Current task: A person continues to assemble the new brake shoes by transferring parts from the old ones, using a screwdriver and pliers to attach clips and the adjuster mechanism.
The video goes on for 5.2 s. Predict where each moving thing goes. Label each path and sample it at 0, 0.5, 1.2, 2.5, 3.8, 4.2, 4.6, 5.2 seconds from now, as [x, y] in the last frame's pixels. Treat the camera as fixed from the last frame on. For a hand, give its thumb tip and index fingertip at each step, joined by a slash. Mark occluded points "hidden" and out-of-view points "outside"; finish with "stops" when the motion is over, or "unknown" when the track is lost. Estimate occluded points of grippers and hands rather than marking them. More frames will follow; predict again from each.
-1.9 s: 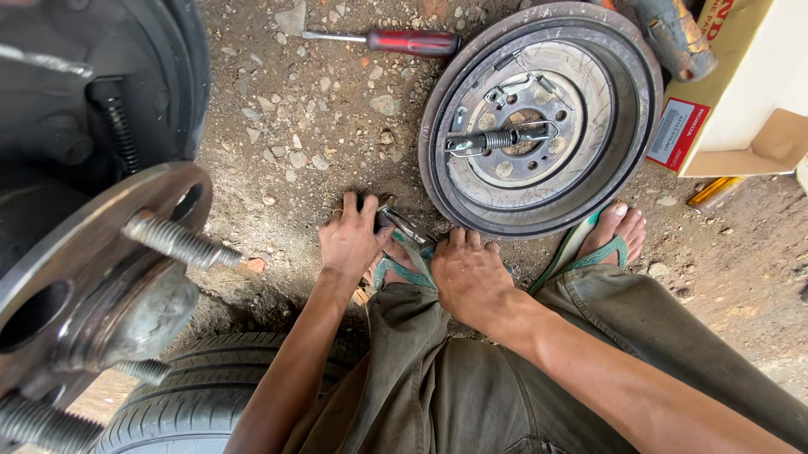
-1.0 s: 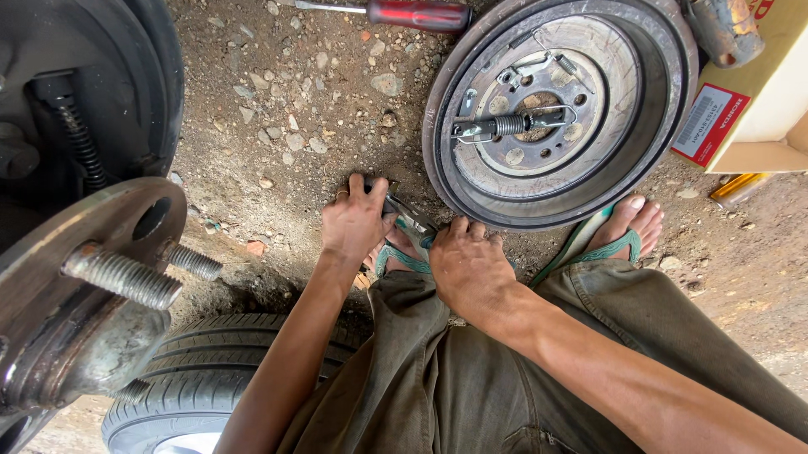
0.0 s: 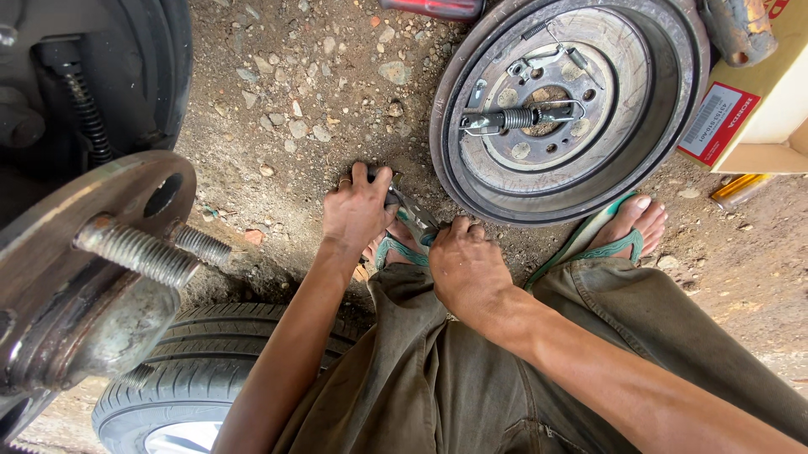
red-handled flathead screwdriver: [423, 6] [423, 6] [423, 6] [423, 6] [423, 6] [435, 10] [382, 203] [409, 250]
teal-handled needle-nose pliers: [423, 230] [430, 231] [433, 232] hidden [443, 244] [433, 229] [429, 229] [446, 242]
new brake shoe with lever: [376, 179] [373, 188] [374, 190] hidden [350, 201] stops
left hand: [389, 200]/[379, 182] [372, 206]/[368, 186] [380, 199]/[370, 179] [391, 225]/[394, 221] [423, 100]/[411, 45] [382, 30]/outside [395, 258]/[414, 234] [408, 248]/[412, 253]
right hand: [450, 254]/[457, 247] [465, 263]/[460, 245] [461, 268]/[466, 247] [409, 237]/[407, 221] [460, 282]/[464, 236] [425, 263]/[452, 234] [424, 242]/[426, 230] [414, 279]/[419, 261]

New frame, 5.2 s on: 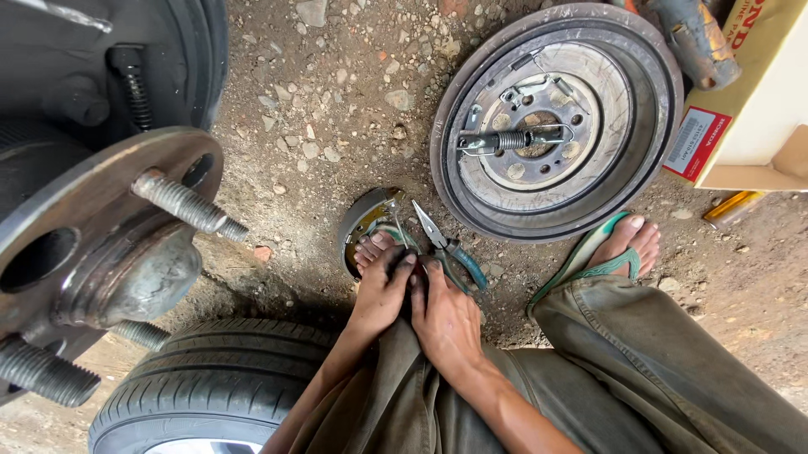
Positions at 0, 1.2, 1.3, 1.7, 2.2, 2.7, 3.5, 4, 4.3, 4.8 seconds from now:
red-handled flathead screwdriver: [412, 256] [411, 271] [410, 272] [404, 268] [402, 268] [400, 269] [400, 269] [399, 268] [396, 271] [393, 268]
left hand: [411, 253]/[414, 260] [396, 255]/[386, 245] [400, 250]/[416, 253] [397, 249]/[410, 254] [395, 247]/[412, 256] [397, 249]/[413, 258] [396, 248]/[413, 258] [391, 250]/[407, 258] stops
right hand: [415, 282]/[421, 266] [443, 288]/[468, 254] [442, 290]/[465, 260] [449, 292]/[456, 267] [455, 291]/[458, 264] [463, 287]/[457, 261] [468, 277]/[463, 256] [465, 268]/[461, 258] [459, 280]/[459, 250] [476, 266]/[463, 247]

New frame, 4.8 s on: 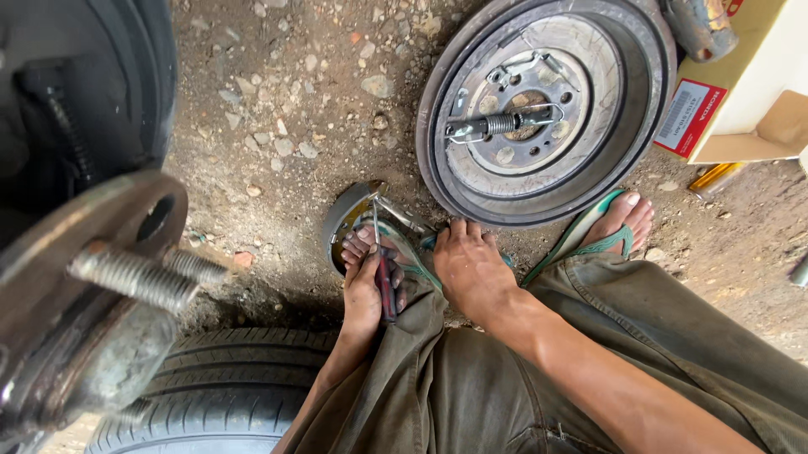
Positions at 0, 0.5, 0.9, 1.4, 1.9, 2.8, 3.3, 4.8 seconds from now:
teal-handled needle-nose pliers: [427, 237] [429, 231] [427, 228] [421, 237] [422, 232] [419, 223] [413, 217] [421, 241]
right hand: [468, 261]/[454, 241] [467, 260]/[457, 246] [463, 256]/[456, 242] [453, 252]/[453, 244] [466, 262]/[457, 245] [448, 259]/[445, 234] [458, 248]/[450, 233] [461, 275]/[453, 257]

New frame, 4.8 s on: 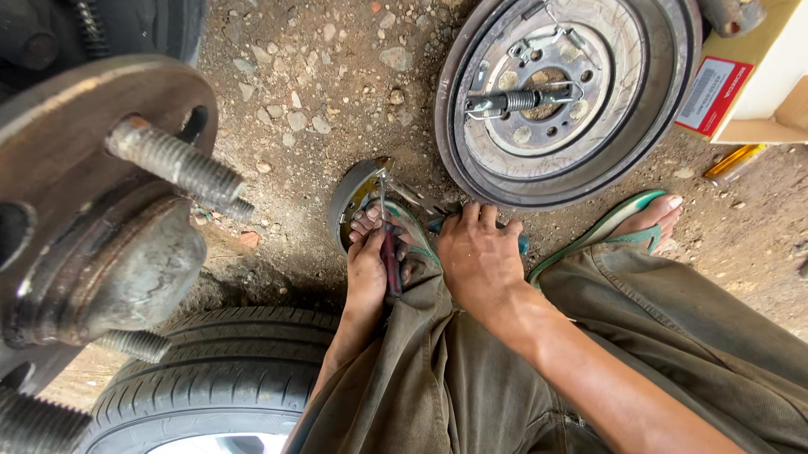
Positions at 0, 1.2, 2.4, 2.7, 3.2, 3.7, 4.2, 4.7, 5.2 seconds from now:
right hand: [475, 253]/[467, 235] [469, 224]/[464, 215] [464, 236]/[460, 226] [471, 235]/[462, 221] [468, 238]/[463, 223] [465, 237]/[461, 221] [468, 231]/[462, 217] [469, 228]/[458, 217] [463, 223]/[457, 218]

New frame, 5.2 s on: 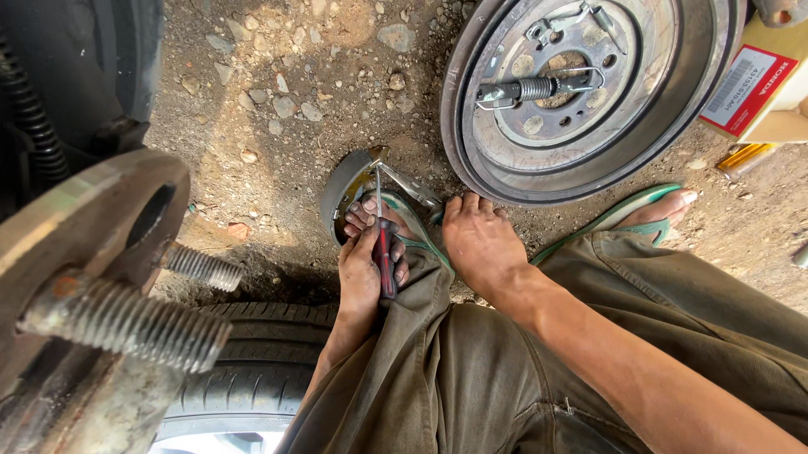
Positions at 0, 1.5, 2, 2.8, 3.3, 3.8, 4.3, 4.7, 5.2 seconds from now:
left hand: [374, 219]/[398, 230] [371, 218]/[395, 229] [378, 219]/[395, 230] [370, 221]/[389, 229] [371, 218]/[389, 229] [370, 220]/[386, 234] [371, 219]/[388, 230] [372, 220]/[389, 232] [380, 242]/[385, 237]
right hand: [469, 225]/[462, 217] [471, 237]/[466, 220] [462, 237]/[459, 221] [476, 237]/[462, 219] [472, 234]/[462, 217] [472, 226]/[462, 214] [467, 223]/[460, 214] [465, 223]/[459, 217] [453, 247]/[467, 220]

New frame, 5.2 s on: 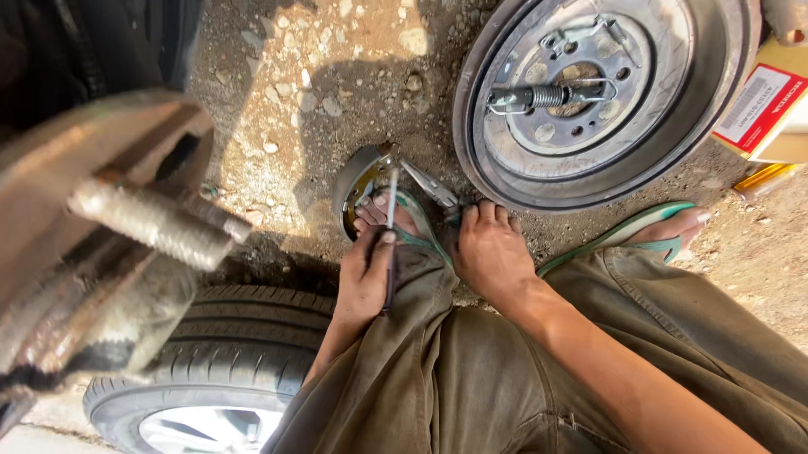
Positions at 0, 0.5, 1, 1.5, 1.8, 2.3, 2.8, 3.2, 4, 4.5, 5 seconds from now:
red-handled flathead screwdriver: [390, 236] [474, 220] [546, 261] [525, 293] [508, 313] [559, 306] [669, 451] [641, 406] [516, 306] [509, 267] hidden
teal-handled needle-nose pliers: [451, 207] [450, 287] [450, 287] [450, 287] [450, 287] [450, 287] [450, 287] [450, 287] hidden hidden hidden
new brake shoe with lever: [350, 178] [352, 177] [347, 196] [369, 315] [392, 346] [458, 316] [474, 353] [461, 351] [397, 298] [421, 285] [431, 279]
left hand: [389, 235]/[395, 231] [346, 212]/[346, 197] [332, 207]/[325, 177] [334, 308]/[335, 241] [363, 363]/[371, 352] [382, 412]/[369, 373] outside/[369, 392] outside/[396, 389] outside/[352, 357] [284, 332]/[424, 320] [331, 309]/[373, 321]
right hand: [460, 246]/[476, 221] [463, 196]/[455, 236] [554, 303]/[548, 235] [477, 338]/[482, 275] [455, 357]/[468, 299] [484, 346]/[492, 287] [510, 432]/[525, 370] outside/[511, 402] [503, 319]/[505, 320] [519, 270]/[553, 219] [533, 232]/[655, 181]

